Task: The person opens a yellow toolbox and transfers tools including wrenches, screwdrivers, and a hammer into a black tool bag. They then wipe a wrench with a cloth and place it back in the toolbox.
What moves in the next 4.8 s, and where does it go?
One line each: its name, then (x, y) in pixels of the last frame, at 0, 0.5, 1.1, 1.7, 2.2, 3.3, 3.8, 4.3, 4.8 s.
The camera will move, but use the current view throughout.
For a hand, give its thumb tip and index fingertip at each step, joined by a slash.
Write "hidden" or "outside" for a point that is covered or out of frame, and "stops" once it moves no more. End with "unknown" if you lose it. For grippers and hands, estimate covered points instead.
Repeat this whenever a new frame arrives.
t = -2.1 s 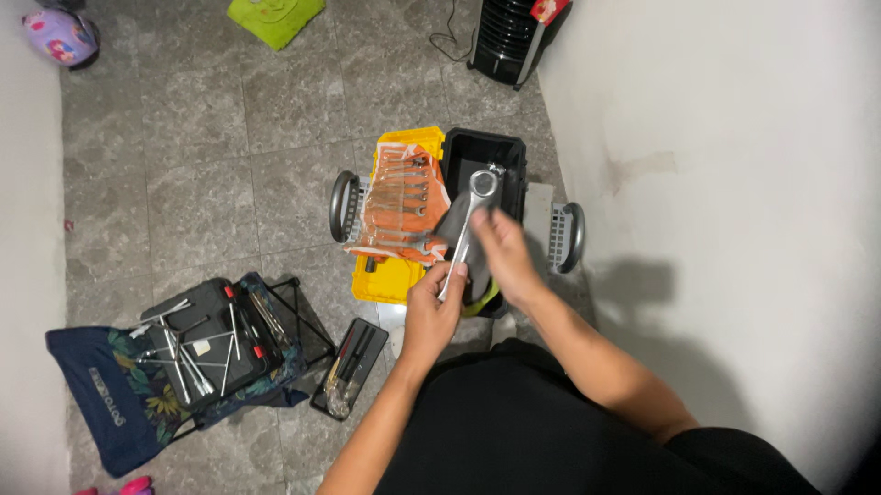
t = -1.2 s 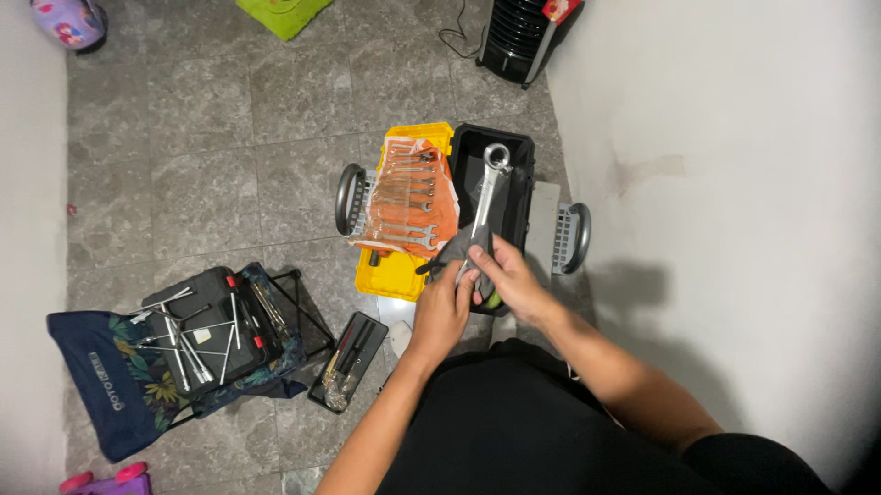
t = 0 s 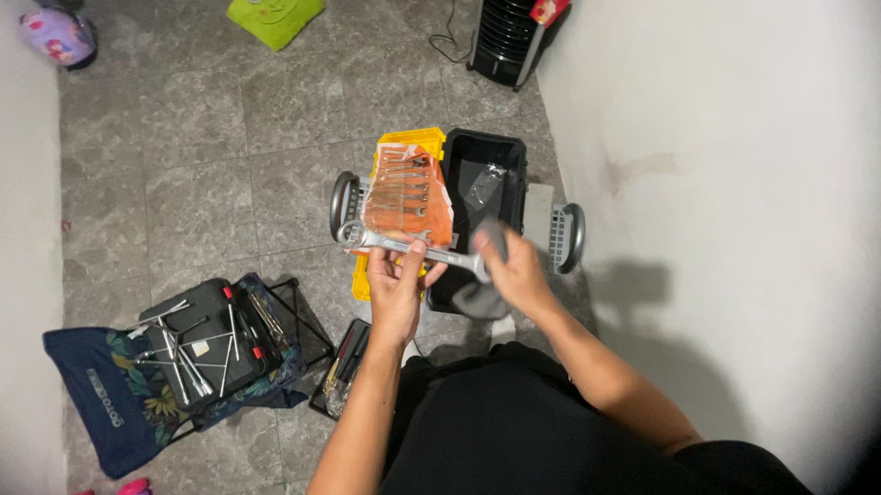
large silver combination wrench: (420, 250) (394, 250) (433, 229) (438, 242) (445, 288) (452, 292) (455, 285) (454, 289) (469, 284)
gray and lime green cloth: (485, 272) (484, 238) (478, 293) (478, 225) (464, 263) (459, 258) (474, 246) (499, 254) (504, 262)
left hand: (414, 244)/(409, 238) (398, 241)/(386, 242) (454, 247)/(460, 231) (414, 242)/(456, 263) (427, 284)/(450, 300) (451, 303)/(454, 317) (457, 297)/(458, 309) (454, 302)/(453, 299) (472, 298)/(474, 301)
right hand: (482, 237)/(480, 243) (458, 272)/(443, 234) (475, 257)/(475, 252) (476, 256)/(475, 220) (444, 261)/(433, 232) (454, 245)/(445, 229) (487, 211)/(477, 198) (480, 256)/(485, 233) (486, 242)/(500, 236)

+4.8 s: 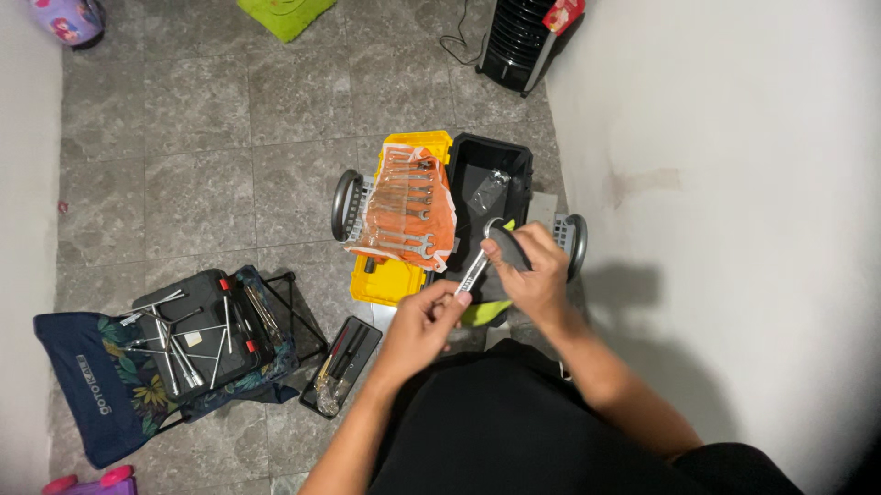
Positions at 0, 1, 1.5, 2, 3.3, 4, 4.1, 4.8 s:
large silver combination wrench: (465, 285) (448, 273) (443, 277) (446, 279) (444, 272) (463, 272) (463, 271) (469, 285)
gray and lime green cloth: (501, 264) (484, 296) (515, 252) (494, 247) (471, 270) (485, 270) (487, 268) (494, 262)
left hand: (468, 299)/(470, 302) (449, 293)/(438, 290) (444, 291)/(439, 286) (445, 293)/(440, 286) (438, 275)/(454, 298) (458, 271)/(464, 297) (455, 274)/(466, 298) (472, 293)/(473, 313)
right hand: (483, 244)/(498, 237) (524, 233)/(489, 235) (476, 246)/(493, 223) (476, 236)/(476, 219) (473, 239)/(459, 241) (503, 234)/(484, 233) (500, 232)/(489, 228) (487, 239)/(489, 234)

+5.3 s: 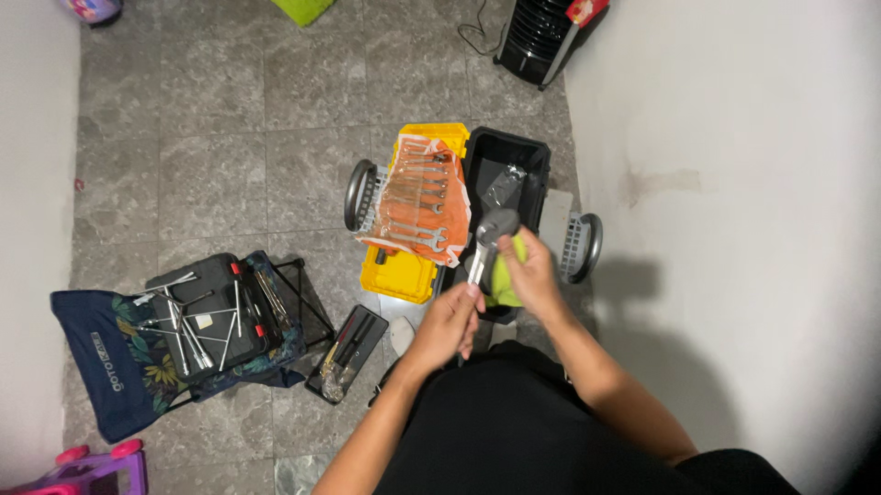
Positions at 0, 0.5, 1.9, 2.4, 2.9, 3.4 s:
large silver combination wrench: (474, 282) (473, 282) (450, 271) (446, 275) (447, 279) (440, 271)
gray and lime green cloth: (502, 256) (503, 259) (483, 256) (468, 266) stops
left hand: (474, 288)/(481, 312) (475, 290)/(477, 315) (454, 288)/(451, 258) (452, 289)/(450, 269) (452, 292)/(451, 269) (443, 286)/(442, 265)
right hand: (503, 233)/(495, 233) (500, 232)/(498, 233) (466, 252)/(458, 233) (455, 269)/(446, 243) (459, 267)/(453, 243) (461, 280)/(443, 251)

